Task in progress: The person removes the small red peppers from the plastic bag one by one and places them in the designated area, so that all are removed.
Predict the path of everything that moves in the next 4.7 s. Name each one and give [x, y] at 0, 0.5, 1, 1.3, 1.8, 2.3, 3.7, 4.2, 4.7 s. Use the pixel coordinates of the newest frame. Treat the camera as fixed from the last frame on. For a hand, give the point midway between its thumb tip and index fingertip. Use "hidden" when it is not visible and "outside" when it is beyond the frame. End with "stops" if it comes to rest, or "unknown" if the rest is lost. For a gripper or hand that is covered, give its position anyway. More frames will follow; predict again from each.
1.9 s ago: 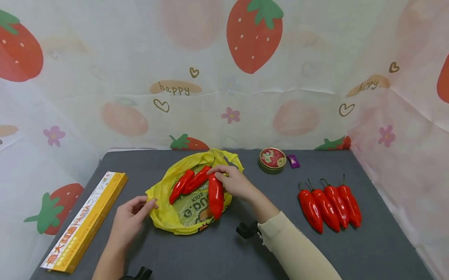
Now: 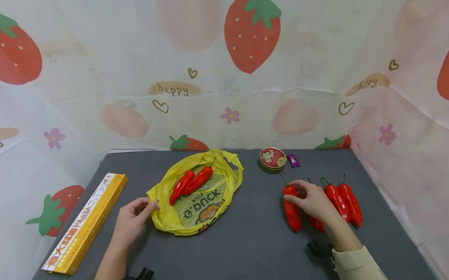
small red pepper: [292, 209] [302, 211] stops
small red pepper: [199, 180] [199, 180] [199, 180] [199, 180] [199, 180] [199, 180] [201, 188] [202, 194] [215, 202]
right hand: [279, 187] [283, 188] [285, 188] [278, 182] [249, 172] [222, 164] [201, 170] [198, 175] [210, 181]

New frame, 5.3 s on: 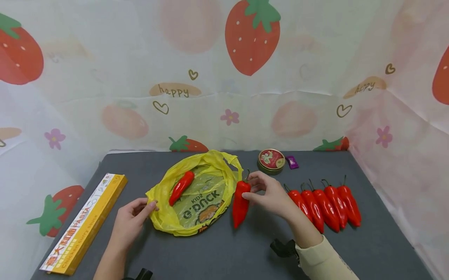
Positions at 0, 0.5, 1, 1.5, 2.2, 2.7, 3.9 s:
small red pepper: [241, 204] [277, 213] [283, 216] [289, 214] stops
right hand: [240, 184] [271, 192] [275, 194] [272, 198] [271, 190] [244, 177] [189, 167]

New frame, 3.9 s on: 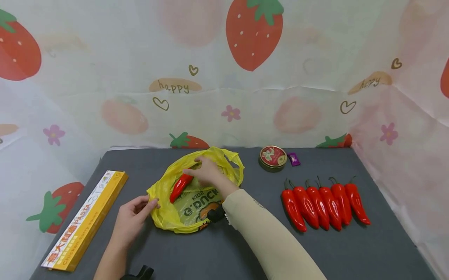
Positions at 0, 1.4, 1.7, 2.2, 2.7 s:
small red pepper: [181, 185] [187, 192] [192, 194] [214, 206] [250, 199]
right hand: [189, 164] [187, 172] [190, 174] [208, 183] [244, 178]

